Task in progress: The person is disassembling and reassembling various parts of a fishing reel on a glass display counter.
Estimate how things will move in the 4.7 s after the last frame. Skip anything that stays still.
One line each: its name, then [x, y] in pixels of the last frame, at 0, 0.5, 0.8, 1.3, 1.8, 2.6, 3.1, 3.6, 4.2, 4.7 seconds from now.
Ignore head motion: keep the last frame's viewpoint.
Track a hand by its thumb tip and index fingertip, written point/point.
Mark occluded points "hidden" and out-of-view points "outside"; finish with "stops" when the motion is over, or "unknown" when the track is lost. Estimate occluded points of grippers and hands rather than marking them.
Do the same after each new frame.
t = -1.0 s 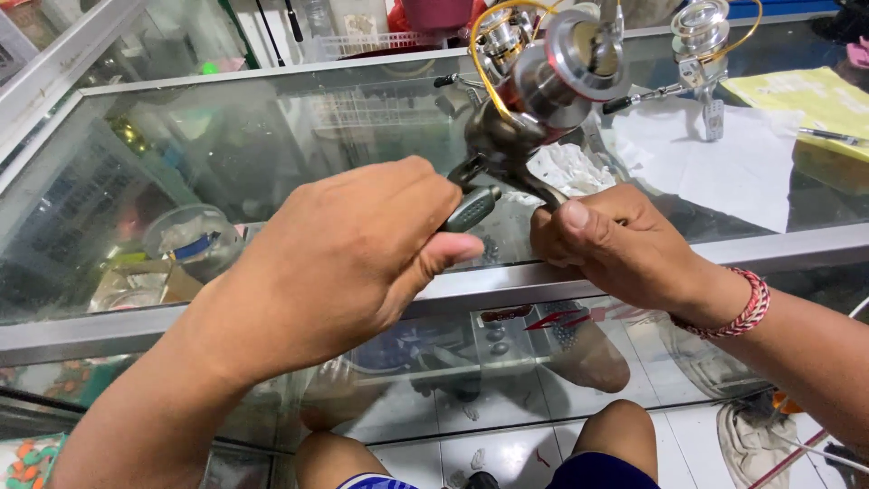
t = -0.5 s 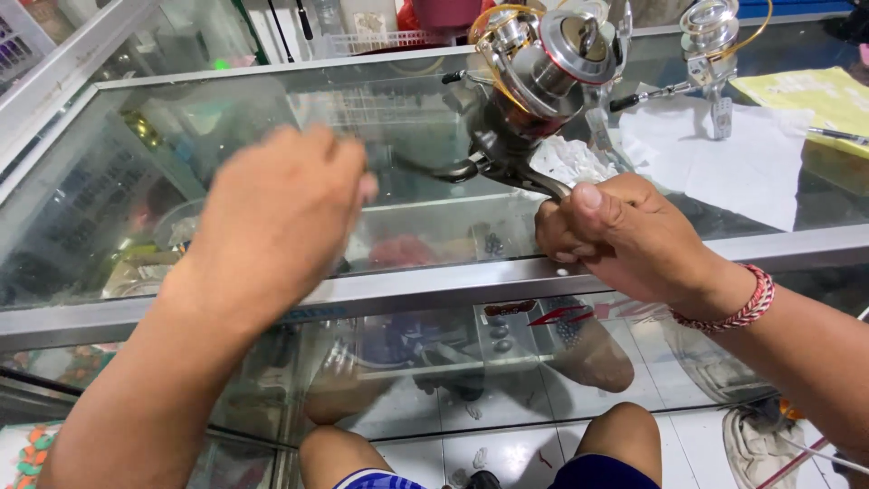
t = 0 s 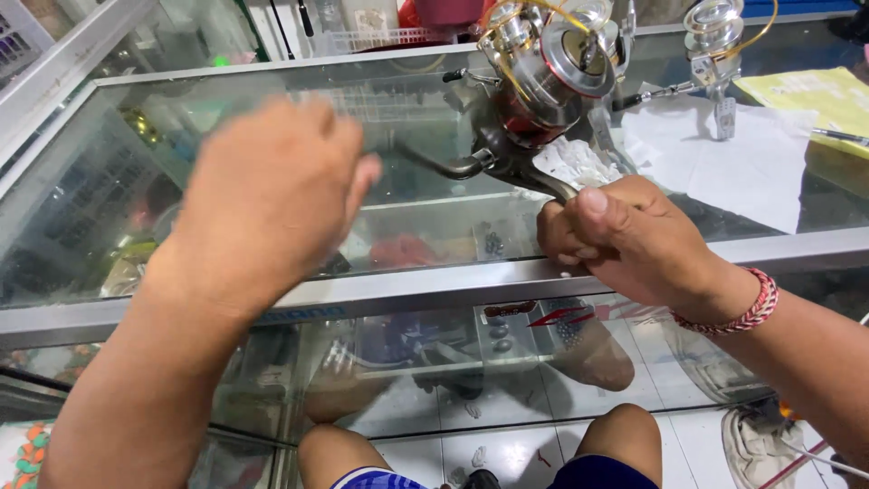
red and gray spinning fishing reel with gold bail: [535, 101] [549, 92] [542, 98] [545, 98] [539, 96] [518, 111] [516, 119] [531, 101] [508, 132] [411, 109]
left hand: [377, 168]/[331, 164] [300, 127]/[337, 44] [350, 204]/[359, 163] [471, 201]/[465, 184] [368, 196]/[386, 179] [344, 137]/[355, 131] [471, 271]/[479, 253] [367, 247]/[385, 266] [422, 206]/[421, 173] [425, 169]/[449, 112]
right hand: [589, 197]/[614, 250] [600, 194]/[621, 247] [601, 176]/[623, 240] [594, 189]/[614, 250] [602, 190]/[624, 250] [582, 209]/[614, 252] [573, 218]/[610, 256] [585, 195]/[616, 250] [559, 236]/[608, 264] [474, 276]/[445, 248]

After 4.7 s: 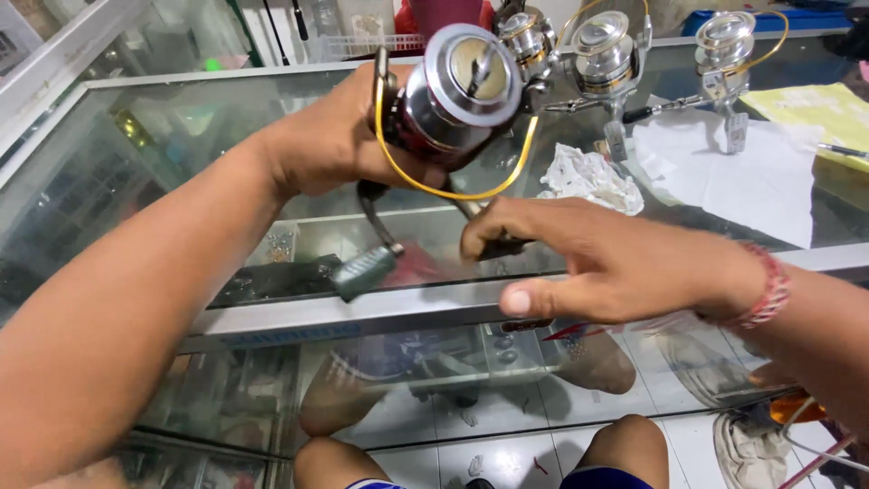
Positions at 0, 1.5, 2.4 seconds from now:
red and gray spinning fishing reel with gold bail: [437, 125] [407, 179] [399, 184]
left hand: [448, 186]/[471, 127] [402, 140]/[446, 151] [390, 143]/[422, 153]
right hand: [506, 299]/[468, 266] [469, 181]/[460, 155] [473, 191]/[446, 161]

